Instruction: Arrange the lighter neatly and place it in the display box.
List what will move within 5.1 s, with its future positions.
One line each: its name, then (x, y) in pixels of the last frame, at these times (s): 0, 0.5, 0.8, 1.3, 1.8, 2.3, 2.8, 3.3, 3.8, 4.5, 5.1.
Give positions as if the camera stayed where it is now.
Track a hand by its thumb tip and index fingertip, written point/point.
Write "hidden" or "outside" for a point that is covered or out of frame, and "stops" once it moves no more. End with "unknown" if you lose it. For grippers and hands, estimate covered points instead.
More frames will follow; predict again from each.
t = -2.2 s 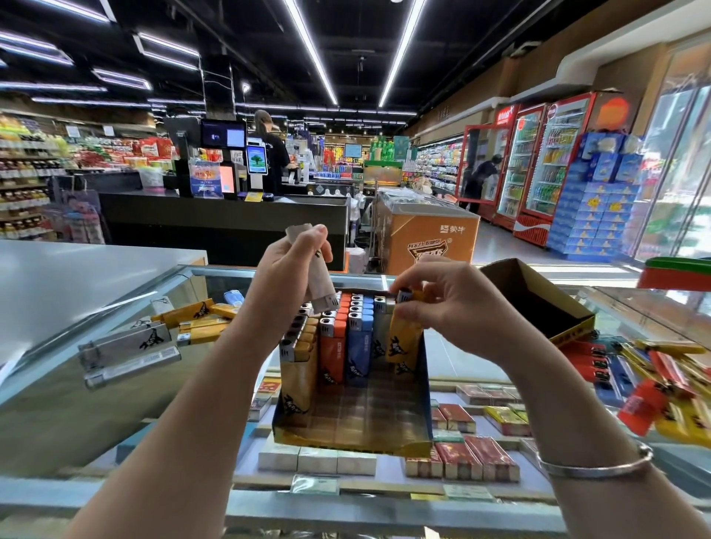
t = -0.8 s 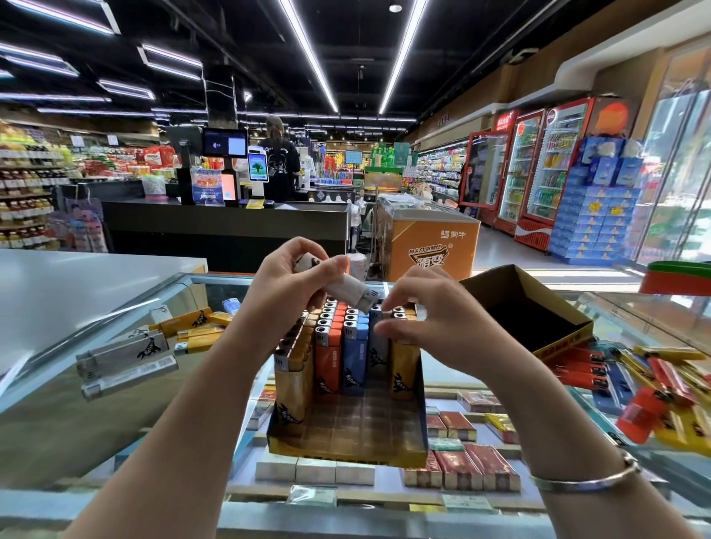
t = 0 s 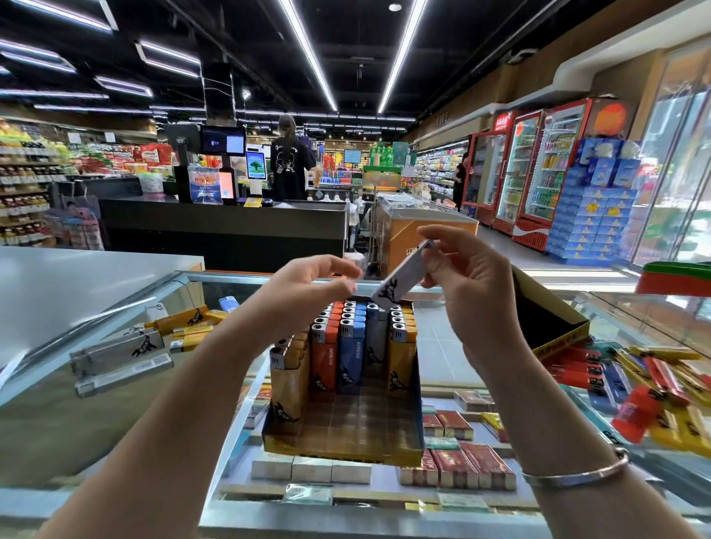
silver-grey lighter: (402, 276) (380, 322) (380, 339) (379, 347) stops
silver-grey lighter: (108, 345) (108, 345) (108, 345) (108, 345) (108, 345) (108, 345) (108, 345) (140, 326) (162, 343) (310, 267) (346, 261)
silver-grey lighter: (119, 353) (119, 353) (119, 353) (119, 353) (119, 353) hidden hidden hidden hidden (279, 246) (296, 265)
silver-grey lighter: (124, 374) (124, 374) (124, 374) (124, 374) (124, 374) (137, 373) (150, 371) (138, 379) (127, 386) (269, 297) (279, 303)
left hand: (358, 284)/(366, 276) (351, 303)/(369, 310) (347, 301)/(366, 308) (323, 279)/(340, 274) (223, 301)/(242, 285) (150, 363)/(153, 347) (182, 378)/(170, 365) (119, 332)/(114, 316) (186, 359)/(151, 363) (320, 237)/(306, 232) (318, 226)/(315, 238)
right hand: (421, 254)/(412, 229) (378, 295)/(369, 278) (371, 306)/(365, 297) (366, 321)/(367, 300) (367, 323)/(367, 305) (367, 324)/(366, 305) (365, 324)/(364, 303) (365, 324)/(364, 302) (365, 323)/(364, 304) (358, 291)/(358, 287) (368, 286)/(361, 276)

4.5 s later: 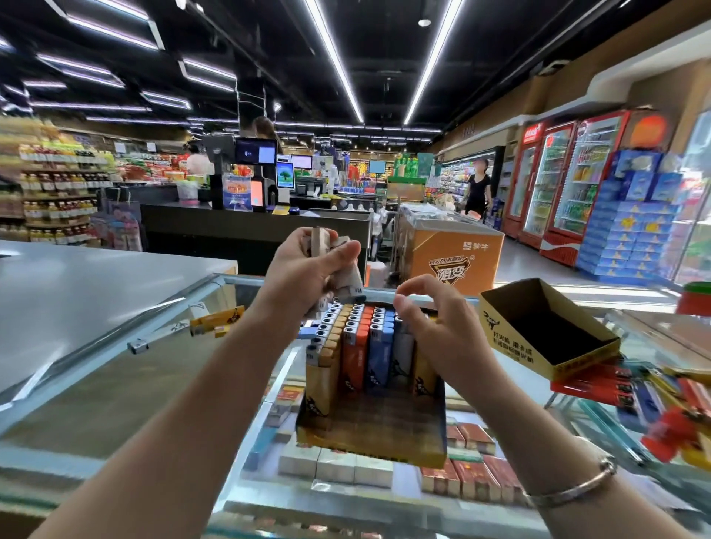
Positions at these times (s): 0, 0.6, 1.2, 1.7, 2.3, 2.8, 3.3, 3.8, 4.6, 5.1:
silver-grey lighter: (348, 273) (382, 269) (427, 279) (403, 338) (401, 359) (402, 358) (402, 358) (402, 358) (402, 358) hidden
silver-grey lighter: (323, 253) (337, 271) (308, 271) (326, 272) (353, 277) (359, 274) (370, 282) (394, 284) (402, 286) (406, 352)
silver-grey lighter: (319, 298) (327, 304) (307, 310) (308, 305) (314, 311) (315, 308) (324, 314) (322, 284) (335, 272) (341, 280)
left hand: (358, 246)/(343, 241) (356, 236)/(351, 247) (321, 240)/(306, 254) (303, 244)/(321, 256) (338, 252)/(339, 262) (347, 258)/(341, 256) (365, 270)/(362, 263) (316, 275)/(321, 242) (330, 259)/(326, 242) (337, 264)/(334, 250)
right hand: (390, 297)/(391, 293) (401, 293)/(396, 283) (452, 260)/(442, 239) (400, 306)/(384, 291) (392, 328)/(383, 322) (388, 312)/(382, 302) (378, 319)/(379, 289) (421, 286)/(415, 272) (428, 293)/(422, 277) (385, 339)/(392, 315)

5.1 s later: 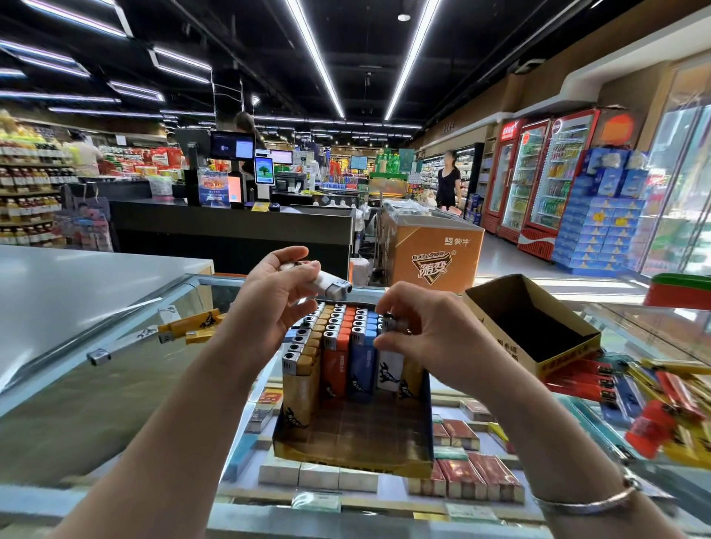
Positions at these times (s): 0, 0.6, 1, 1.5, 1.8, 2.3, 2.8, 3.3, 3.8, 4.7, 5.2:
silver-grey lighter: (320, 281) (327, 283) (343, 287) (356, 288) (397, 291) (388, 366) (389, 374) stops
yellow lighter: hidden hidden hidden hidden hidden hidden hidden hidden (238, 335) (257, 339) (265, 317)
yellow lighter: (200, 336) (200, 336) (200, 336) (200, 336) (200, 336) (200, 336) (200, 336) (200, 336) (200, 336) (251, 355) (247, 337)
left hand: (315, 264)/(312, 249) (322, 266)/(316, 251) (340, 274)/(329, 267) (361, 293)/(345, 285) (361, 291)/(359, 275) (357, 318)/(360, 293) (356, 318)/(361, 296) (352, 303)/(354, 293) (210, 336)/(224, 308) (254, 374)/(252, 363) (239, 335)/(240, 316)
right hand: (368, 344)/(375, 318) (373, 342)/(373, 330) (373, 330)/(375, 328) (368, 307)/(376, 275) (425, 272)/(415, 255) (378, 340)/(367, 329) (381, 349)/(371, 344) (379, 309)/(376, 304) (381, 311)/(374, 313) stops

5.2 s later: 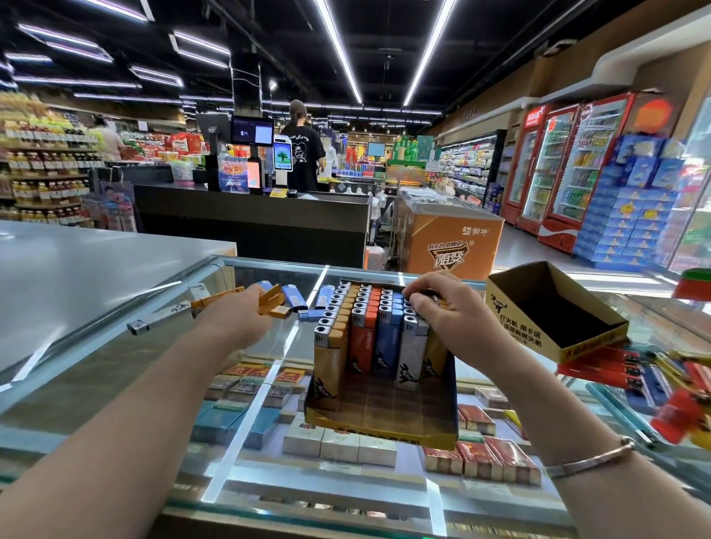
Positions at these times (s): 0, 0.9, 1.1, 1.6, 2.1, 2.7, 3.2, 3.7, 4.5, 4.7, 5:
yellow lighter: (270, 298) (338, 242) (372, 226) (389, 241) (423, 234) (450, 306) (439, 350) (438, 359) stops
yellow lighter: (292, 295) (315, 243) (338, 218) (353, 236) (324, 234) (343, 249) (349, 258) (346, 257) (378, 262) (395, 257) (427, 292)
yellow lighter: (278, 312) (303, 242) (332, 213) (350, 232) (320, 239) (333, 241) (338, 241) (330, 235) (343, 236) (330, 233) (337, 267)
left hand: (265, 313)/(266, 295) (343, 261)/(338, 253) (375, 229)/(370, 223) (392, 254)/(388, 247) (361, 233)/(351, 253) (371, 244)/(351, 238) (358, 232)/(351, 244) (355, 231)/(350, 233) (378, 241)/(347, 236) (352, 220)/(343, 236) (332, 210)/(344, 249)
right hand: (409, 291)/(400, 294) (407, 291)/(399, 295) (407, 286)/(402, 288) (380, 290)/(402, 258) (414, 266)/(424, 241) (442, 290)/(444, 273) (412, 340)/(432, 317) (422, 343)/(439, 323) (380, 299)/(399, 275) (416, 271)/(419, 250) (451, 261)/(432, 248)

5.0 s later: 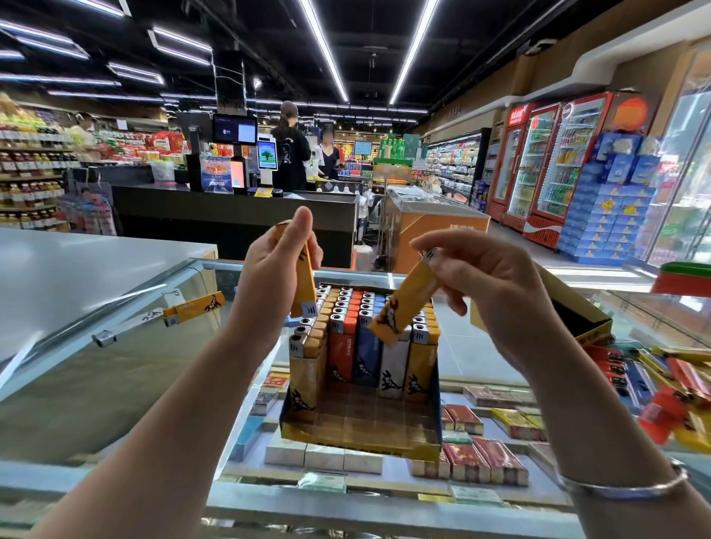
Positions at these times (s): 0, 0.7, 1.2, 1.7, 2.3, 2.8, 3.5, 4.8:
yellow lighter: (405, 297) (418, 364) (420, 366) (423, 373) (423, 373) hidden hidden hidden
yellow lighter: (302, 275) (328, 274) (333, 274) (342, 275) (390, 266) (419, 357) (415, 384) (407, 383)
left hand: (305, 211)/(319, 252) (345, 243)/(335, 257) (346, 244)/(334, 256) (353, 252)/(335, 258) (362, 251)/(362, 251) (371, 334)/(386, 316) (366, 332)/(379, 319) (192, 295)/(200, 278)
right hand: (431, 263)/(410, 250) (410, 345)/(396, 336) (407, 340)/(396, 331) (390, 319)/(400, 311) (411, 266)/(418, 246) (404, 334)/(400, 321) (384, 360)/(373, 346) (373, 335)/(353, 307)

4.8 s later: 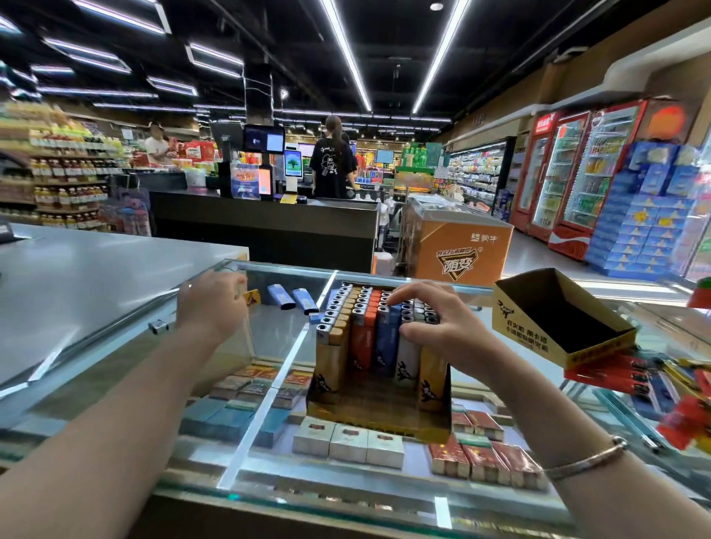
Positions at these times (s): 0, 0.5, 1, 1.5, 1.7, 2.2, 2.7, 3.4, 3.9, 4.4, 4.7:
yellow lighter: (249, 298) (245, 311) (194, 298) (216, 287) (221, 263) (235, 281) (254, 292) (290, 297) (363, 193) (342, 212) (343, 223)
silver-grey lighter: (163, 323) (163, 323) hidden hidden hidden hidden (265, 320) (279, 325) (359, 247) (342, 245) (353, 263)
silver-grey lighter: (217, 293) (217, 293) hidden hidden hidden hidden hidden (303, 308) (389, 238) (419, 244) (405, 272)
left hand: (233, 291)/(240, 277) (245, 312)/(246, 306) (177, 311)/(165, 297) (211, 295)/(196, 285) (215, 283)/(204, 275) (235, 291)/(212, 297) (253, 312)/(241, 318) (303, 319)/(281, 327) (396, 233)/(394, 236) (369, 229)/(357, 247) (362, 248)/(367, 244)
right hand: (402, 331)/(383, 305) (399, 332)/(381, 308) (397, 333)/(380, 307) (398, 332)/(380, 308) (399, 330)/(381, 306) (401, 329)/(380, 304) (398, 331)/(380, 305) (398, 330)/(381, 305) (392, 296)/(405, 260) (439, 255)/(437, 238) (429, 268)/(429, 253)

